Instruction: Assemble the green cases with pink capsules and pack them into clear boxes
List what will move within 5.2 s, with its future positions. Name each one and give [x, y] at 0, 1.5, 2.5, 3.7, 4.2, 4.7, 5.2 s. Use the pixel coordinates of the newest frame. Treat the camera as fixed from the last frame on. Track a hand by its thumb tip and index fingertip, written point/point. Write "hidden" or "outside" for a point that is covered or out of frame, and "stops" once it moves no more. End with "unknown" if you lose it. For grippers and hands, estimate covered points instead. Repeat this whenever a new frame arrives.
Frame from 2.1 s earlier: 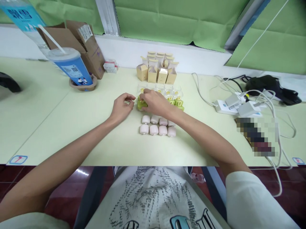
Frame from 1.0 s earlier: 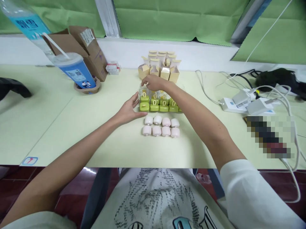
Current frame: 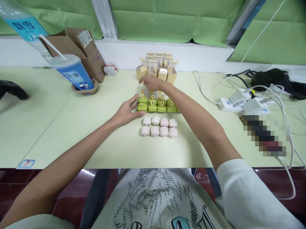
green case with loop: [153, 107] [152, 112] [152, 112] [193, 109] [174, 113] [172, 121] [170, 121]
pale pink capsule: [147, 121] [147, 121] [147, 121] [147, 121] [161, 120] [162, 122] [162, 123]
left hand: [146, 113]/[141, 94] [139, 100]/[138, 98] [139, 99]/[138, 98] [147, 124]/[153, 120] [155, 125]/[162, 119] [156, 126]/[165, 120] [159, 129]/[165, 120]

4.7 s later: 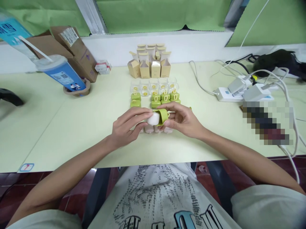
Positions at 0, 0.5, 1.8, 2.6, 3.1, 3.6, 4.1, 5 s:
green case with loop: [162, 116] [161, 117] [157, 121] [159, 116] [165, 81] [144, 95] stops
pale pink capsule: [153, 118] [153, 119] [156, 127] [156, 116] [164, 82] hidden hidden hidden
left hand: [147, 123]/[154, 116] [149, 126]/[154, 115] [160, 135]/[155, 124] [157, 132]/[154, 118] [150, 129]/[152, 115] [130, 98]/[130, 93] [132, 98]/[133, 99] [132, 98]/[134, 95]
right hand: [163, 125]/[158, 110] [159, 128]/[153, 109] [159, 131]/[160, 130] [158, 125]/[157, 108] [162, 92]/[163, 75] [148, 98]/[142, 90] [147, 99]/[144, 93] [148, 92]/[146, 93]

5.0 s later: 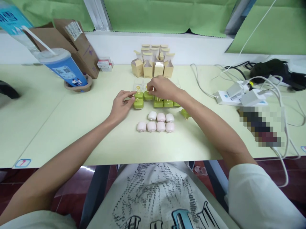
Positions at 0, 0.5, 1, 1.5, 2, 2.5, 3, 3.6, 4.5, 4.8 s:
green case with loop: [185, 114] [185, 114] [185, 114] [185, 114] [187, 113] [176, 106] [164, 120] [162, 121] [161, 116] [161, 116]
pale pink capsule: [142, 127] [142, 127] [142, 127] [142, 127] [142, 127] [147, 109] [156, 121] [155, 122] [158, 123] [158, 123]
left hand: [135, 97]/[137, 94] [135, 97]/[136, 94] [135, 98]/[137, 94] [135, 96]/[134, 92] [147, 133]/[149, 119] [151, 117]/[148, 106] [158, 127]/[157, 117] [161, 137]/[155, 116] [162, 128]/[162, 121] [164, 127]/[162, 121]
right hand: [151, 92]/[149, 92] [152, 90]/[149, 93] [152, 91]/[150, 94] [158, 82]/[155, 85] [182, 105]/[189, 105] [175, 114]/[173, 96] [163, 126]/[156, 113] [160, 132]/[157, 120] [161, 129]/[162, 127] [161, 129]/[162, 127]

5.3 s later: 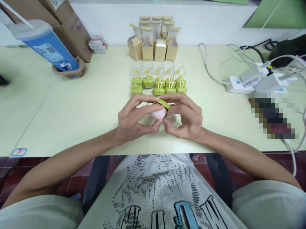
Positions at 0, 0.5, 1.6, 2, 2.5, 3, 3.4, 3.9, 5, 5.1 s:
green case with loop: [163, 104] [164, 107] [177, 94] [157, 76] [147, 89] stops
green case with loop: [159, 91] [159, 91] [159, 91] [159, 91] [159, 91] [159, 91] [159, 91] [160, 92] [199, 104] [198, 114]
green case with loop: [160, 83] [160, 83] [160, 83] hidden hidden hidden hidden hidden [190, 93] [191, 104]
pale pink capsule: [159, 112] [158, 114] [170, 93] [155, 82] hidden hidden hidden hidden hidden hidden
left hand: [164, 118]/[164, 107] [163, 126]/[162, 108] [159, 121]/[168, 97] [137, 92]/[129, 75] [139, 99]/[134, 81] [139, 99]/[133, 80] [140, 98]/[132, 80] [137, 88]/[128, 75] [143, 98]/[147, 92] [146, 104]/[158, 100]
right hand: [162, 120]/[164, 116] [162, 125]/[166, 117] [167, 105]/[172, 84] [160, 86]/[155, 72] [150, 92]/[146, 87] [147, 90]/[143, 81] [156, 76]/[147, 74] [159, 84]/[157, 82] [191, 100]/[197, 95] [196, 108]/[202, 104]

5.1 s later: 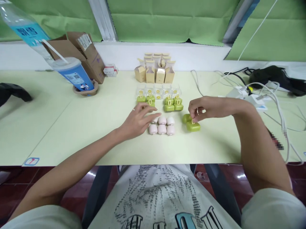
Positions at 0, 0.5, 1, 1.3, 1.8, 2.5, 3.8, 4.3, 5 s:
green case with loop: [193, 127] [182, 101] [168, 115] [168, 116] [167, 118] [163, 116] [161, 118] [160, 117] [162, 122]
pale pink capsule: [154, 120] [154, 119] [157, 118] [158, 118] [158, 123] [158, 124] [159, 126] [156, 123] [156, 123]
left hand: [150, 118]/[160, 115] [152, 119]/[157, 116] [155, 121]/[159, 115] [155, 123]/[158, 114] [158, 128]/[158, 119] [161, 132]/[165, 118] [164, 133]/[162, 123] [163, 134]/[160, 121] [162, 133]/[159, 116]
right hand: [191, 122]/[196, 119] [180, 102]/[180, 96] [169, 113]/[163, 109] [169, 116]/[163, 111] [169, 117]/[163, 114] [167, 119]/[166, 115] [162, 131]/[163, 127] [162, 133]/[161, 126] [160, 137]/[159, 114]

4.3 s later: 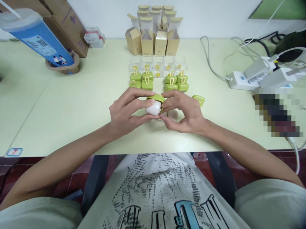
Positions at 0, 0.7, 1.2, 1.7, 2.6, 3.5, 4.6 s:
green case with loop: [158, 99] [159, 106] [188, 66] [158, 72] [159, 76] stops
green case with loop: [198, 101] [198, 101] [198, 101] [198, 101] [198, 101] [198, 101] [168, 104]
pale pink capsule: [153, 107] [152, 108] [179, 70] hidden hidden hidden hidden
pale pink capsule: [151, 115] [151, 115] [151, 115] [151, 115] [151, 115] [151, 115] [158, 108]
left hand: [161, 122]/[158, 104] [161, 121]/[156, 97] [155, 111]/[163, 108] [134, 83]/[127, 71] [137, 80]/[131, 75] [128, 75]/[128, 73] [160, 117]/[157, 107]
right hand: [160, 120]/[159, 111] [158, 125]/[156, 95] [174, 87]/[184, 69] [162, 79]/[159, 70] [158, 74]/[157, 69] [160, 61]/[151, 55] [168, 108]/[163, 96]

